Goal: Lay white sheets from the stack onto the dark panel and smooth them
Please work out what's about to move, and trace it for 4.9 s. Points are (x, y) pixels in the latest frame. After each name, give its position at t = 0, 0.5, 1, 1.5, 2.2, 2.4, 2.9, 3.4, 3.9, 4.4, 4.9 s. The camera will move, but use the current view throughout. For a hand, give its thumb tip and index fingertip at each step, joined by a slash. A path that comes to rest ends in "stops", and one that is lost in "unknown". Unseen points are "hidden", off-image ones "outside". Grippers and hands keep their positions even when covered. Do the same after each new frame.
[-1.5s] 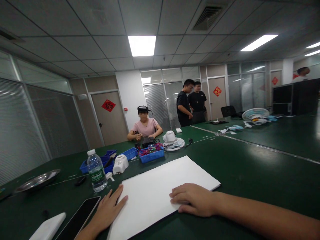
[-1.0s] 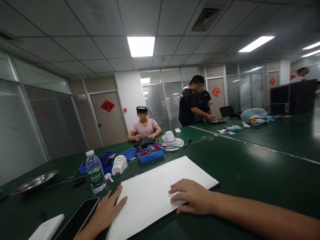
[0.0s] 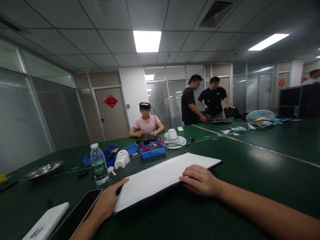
dark glossy panel: (165, 190) (192, 163) (243, 154) (237, 151) (185, 163) (176, 164) (166, 198) (173, 196) (173, 195) (173, 197) (171, 200)
left hand: (124, 190)/(127, 179) (128, 185)/(124, 176) (126, 189)/(123, 179) (126, 189)/(124, 178) (126, 191)/(124, 181) (124, 189)/(123, 181) (125, 186)/(125, 179) (130, 193)/(130, 182) (133, 189)/(131, 185) (134, 189)/(132, 183) (134, 187)/(130, 185)
right hand: (187, 184)/(181, 180) (205, 154)/(198, 151) (248, 138)/(245, 136) (234, 136)/(235, 135) (176, 144)/(181, 142) (172, 157)/(177, 155) (182, 214)/(185, 205) (197, 166)/(194, 159) (191, 167)/(192, 162) (189, 166)/(190, 162) (185, 167)/(187, 163)

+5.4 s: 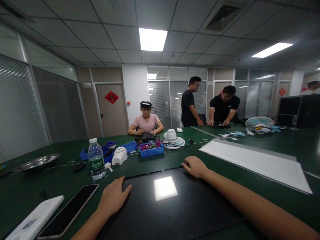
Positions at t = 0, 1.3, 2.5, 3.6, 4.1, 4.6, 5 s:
dark glossy panel: (167, 200) (168, 197) (167, 194) (166, 198) (168, 194) (165, 188) (169, 217)
left hand: (129, 186)/(127, 178) (121, 201)/(116, 198) (124, 187)/(122, 186) (126, 215)/(131, 189) (128, 214)/(133, 185) (128, 208)/(132, 184) (132, 194)/(130, 182)
right hand: (183, 167)/(184, 164) outside/(144, 219) (162, 204)/(166, 198) (168, 165)/(171, 166) (202, 171)/(205, 169) (202, 167)/(204, 164) (232, 160)/(235, 155)

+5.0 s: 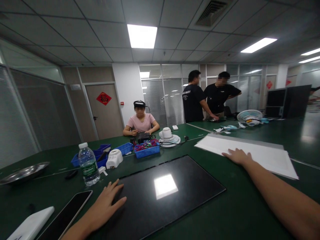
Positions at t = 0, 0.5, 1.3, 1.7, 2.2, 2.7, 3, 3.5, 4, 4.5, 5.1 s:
translucent white sheet: (247, 151) (244, 152) (157, 187) (158, 189) (159, 190) (154, 194) (154, 194) (154, 194) (154, 194) hidden hidden
opaque white sheet: hidden (249, 155) (249, 155) (249, 155) (249, 155) (249, 155) (254, 155) (179, 168) (154, 188) (156, 189) (159, 190)
left hand: (126, 197)/(124, 185) (127, 200)/(128, 183) (113, 182)/(117, 178) (120, 195)/(122, 186) (119, 193)/(120, 183) (115, 194)/(118, 183) (115, 194)/(118, 183) (117, 194)/(118, 183) (120, 194)/(118, 183) stops
right hand: (225, 153)/(228, 148) (219, 152)/(222, 149) (177, 212)/(168, 194) (177, 205)/(168, 191) (194, 164)/(196, 160) (219, 151)/(220, 145) (218, 154)/(221, 150) (176, 183)/(177, 180) (166, 208)/(169, 207) (172, 186)/(165, 172) (190, 169)/(187, 161)

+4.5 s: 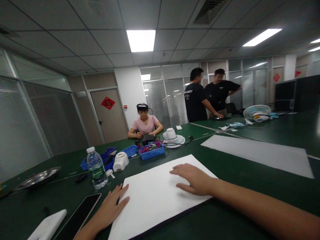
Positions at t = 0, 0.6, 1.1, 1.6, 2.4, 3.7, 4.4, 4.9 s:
opaque white sheet: (162, 191) (165, 192) (166, 199) (166, 199) (166, 199) hidden hidden hidden
translucent white sheet: (256, 151) (256, 151) (256, 151) (235, 155) (161, 183) (165, 190) (165, 190) hidden
translucent white sheet: hidden hidden hidden (279, 155) (279, 155) (244, 155) (160, 184) (164, 192)
left hand: (128, 197)/(127, 186) (127, 198)/(127, 186) (128, 198)/(127, 186) (130, 196)/(130, 183) (128, 205)/(133, 202) (126, 199)/(128, 185) (123, 204)/(135, 197) (118, 205)/(122, 211)
right hand: (179, 188)/(171, 174) (197, 170)/(193, 161) (218, 153)/(220, 149) (203, 155)/(205, 151) (187, 172)/(189, 169) (209, 151)/(210, 146) (177, 188)/(170, 179) (196, 164)/(194, 157)

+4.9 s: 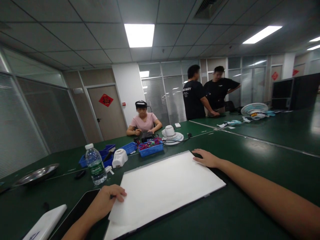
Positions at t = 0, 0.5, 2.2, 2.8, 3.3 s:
translucent white sheet: (162, 183) (161, 160) (163, 165) (162, 162) (160, 165)
left hand: (118, 199)/(122, 204) (117, 188)/(123, 193) unknown
right hand: (195, 160)/(193, 154) (193, 162)/(190, 154) (186, 189)/(178, 180) (188, 190)/(179, 181) (189, 193)/(177, 178)

